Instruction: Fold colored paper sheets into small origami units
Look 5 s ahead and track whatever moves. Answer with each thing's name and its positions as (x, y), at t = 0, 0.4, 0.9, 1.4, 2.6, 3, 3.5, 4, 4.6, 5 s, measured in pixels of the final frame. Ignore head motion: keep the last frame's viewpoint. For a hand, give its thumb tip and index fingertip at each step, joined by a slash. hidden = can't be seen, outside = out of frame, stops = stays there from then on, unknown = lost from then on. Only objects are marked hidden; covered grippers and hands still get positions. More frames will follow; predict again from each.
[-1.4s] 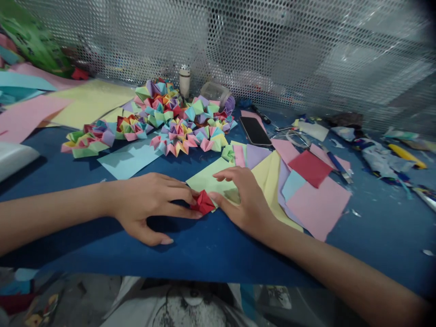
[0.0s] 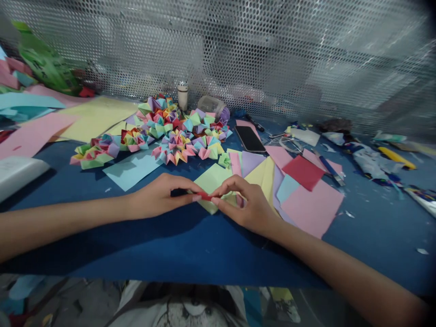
red origami unit: (206, 197) (218, 170) (219, 174) (218, 176) (221, 178) (221, 182) (221, 186) (220, 182) (220, 180) (220, 176)
left hand: (200, 199)/(207, 197) (224, 173)/(224, 172) (224, 176)/(225, 174) (224, 178)/(225, 176) (225, 174)/(222, 171) (227, 181)/(223, 177) (226, 182)/(224, 178) (228, 181)/(222, 176) (226, 178)/(222, 173) (223, 173)/(223, 163)
right hand: (216, 200)/(220, 196) (228, 173)/(233, 169) (233, 181)/(227, 178) (233, 183)/(229, 182) (228, 194)/(229, 192) (235, 181)/(231, 179) (236, 183)/(232, 183) (234, 183)/(233, 182) (236, 178)/(233, 180) (233, 188)/(233, 187)

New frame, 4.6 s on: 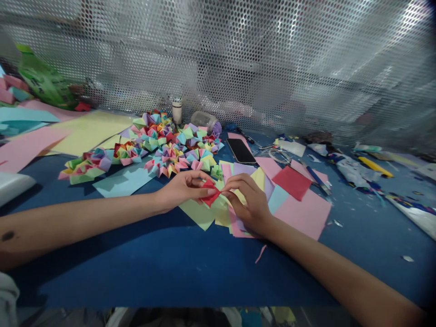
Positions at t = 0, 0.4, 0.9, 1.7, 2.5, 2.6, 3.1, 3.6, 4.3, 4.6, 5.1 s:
red origami unit: (211, 193) (210, 189) (211, 194) (210, 197) (210, 189) (210, 192) (209, 203) (215, 191) stops
left hand: (216, 191)/(212, 185) (213, 186)/(213, 176) (216, 190)/(212, 186) (218, 195)/(214, 188) (215, 190)/(214, 185) (215, 192)/(214, 188) (217, 204)/(212, 193) (214, 198)/(222, 178) (214, 197)/(207, 184) (212, 197)/(210, 191) (212, 197)/(210, 187)
right hand: (226, 191)/(223, 192) (223, 200)/(223, 199) (223, 191)/(220, 188) (221, 196)/(219, 196) (220, 209)/(219, 207) (223, 202)/(221, 197) (221, 200)/(217, 200) (227, 188)/(225, 188) (228, 184)/(222, 181) (224, 186)/(220, 182) (226, 186)/(223, 185)

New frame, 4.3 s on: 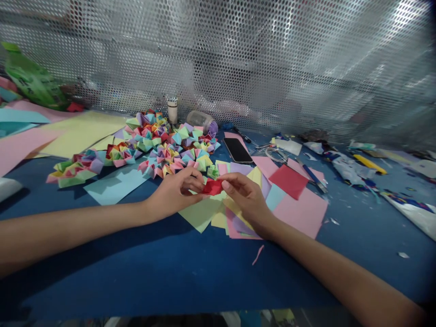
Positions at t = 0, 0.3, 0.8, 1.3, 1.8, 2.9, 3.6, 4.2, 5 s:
red origami unit: (213, 187) (212, 188) (209, 188) (209, 189) (212, 189) (212, 192) (210, 190) (205, 196) (207, 198)
left hand: (209, 198)/(202, 185) (208, 198)/(205, 192) (207, 198)/(205, 188) (207, 202)/(204, 187) (205, 195)/(204, 177) (207, 198)/(213, 177) (206, 202)/(211, 177) (205, 204)/(212, 181) (206, 207)/(214, 184)
right hand: (223, 184)/(218, 181) (219, 187)/(216, 182) (221, 186)/(219, 186) (215, 193)/(213, 190) (221, 192)/(218, 189) (211, 201)/(216, 192) (214, 197)/(213, 189) (211, 201)/(206, 198) (210, 197)/(214, 192)

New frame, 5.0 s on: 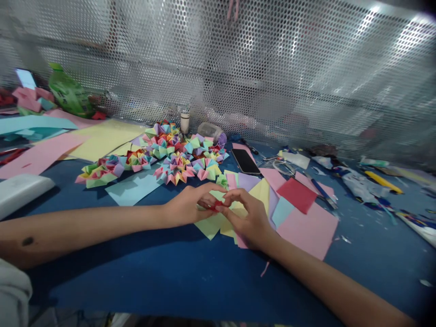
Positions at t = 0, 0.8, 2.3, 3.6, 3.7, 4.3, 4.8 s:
red origami unit: (218, 206) (220, 206) (219, 199) (228, 209) (227, 203) (220, 203) (217, 195)
green origami unit: (222, 182) (222, 182) (222, 182) (222, 182) (222, 181) (226, 195) (226, 204)
left hand: (216, 215)/(225, 193) (220, 213)/(223, 191) (221, 198)/(218, 203) (221, 208)/(216, 204) (220, 204)/(215, 199) (212, 205)/(219, 193) (217, 201)/(215, 192)
right hand: (221, 205)/(225, 200) (229, 208)/(219, 209) (225, 203)/(227, 208) (229, 186)/(234, 178) (224, 186)/(229, 174) (230, 200)/(229, 191) (231, 209)/(232, 204)

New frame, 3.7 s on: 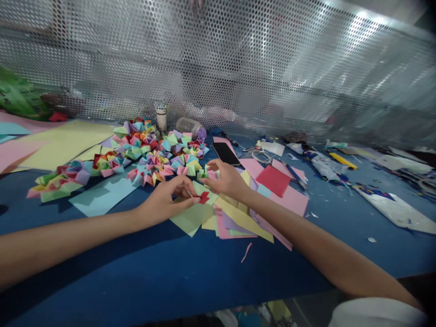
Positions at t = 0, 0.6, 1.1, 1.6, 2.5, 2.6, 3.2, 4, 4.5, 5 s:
red origami unit: (204, 197) (198, 198) (194, 190) (200, 203) (199, 201) (197, 201) (194, 196) (174, 203) (162, 200) (148, 196)
green origami unit: (202, 175) (204, 189) (206, 198) (206, 201) (209, 193) (207, 194) (208, 194) (160, 194) stops
light green paper square: (191, 215) (191, 215) (191, 215) (191, 215) (191, 215) (191, 215) (191, 215) (191, 215) (191, 215) (200, 204)
left hand: (198, 199)/(193, 195) (191, 201)/(197, 188) (196, 196)/(193, 187) (195, 208)/(200, 194) (201, 211)/(198, 198) (201, 211)/(196, 200) (195, 205)/(202, 189) (186, 195)/(193, 191) (186, 202)/(189, 196) (188, 215)/(200, 224)
right hand: (204, 180)/(208, 168) (208, 193)/(207, 184) (210, 203)/(211, 197) (209, 201)/(209, 199) (208, 194)/(210, 190) (208, 196)/(207, 192) (205, 196)/(208, 191) (219, 201)/(212, 192) (234, 189)/(232, 184) unknown

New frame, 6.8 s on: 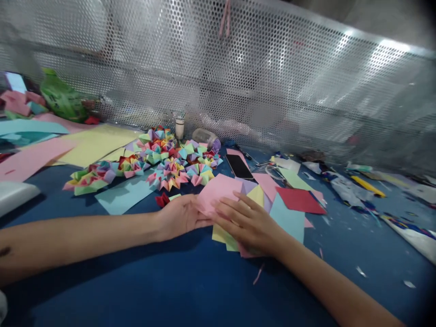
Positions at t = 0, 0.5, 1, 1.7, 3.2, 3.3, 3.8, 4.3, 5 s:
pink paper square: (217, 193) (228, 201) (233, 202) (224, 216) (231, 215) (231, 215) (229, 215) (230, 213) (228, 220)
left hand: (205, 207)/(218, 203) (206, 226)/(221, 199) (216, 231)/(223, 199) (219, 225)/(222, 198) (212, 202)/(212, 185) (213, 204)/(211, 186) (212, 205)/(213, 185) (210, 199)/(213, 184) (214, 203)/(216, 198)
right hand: (229, 225)/(210, 218) (218, 216)/(220, 220) (219, 215)/(220, 207) (224, 213)/(228, 199) (230, 203)/(231, 196) (229, 204)/(230, 196) (230, 204)/(230, 195) (230, 204)/(230, 198) (226, 206)/(229, 211)

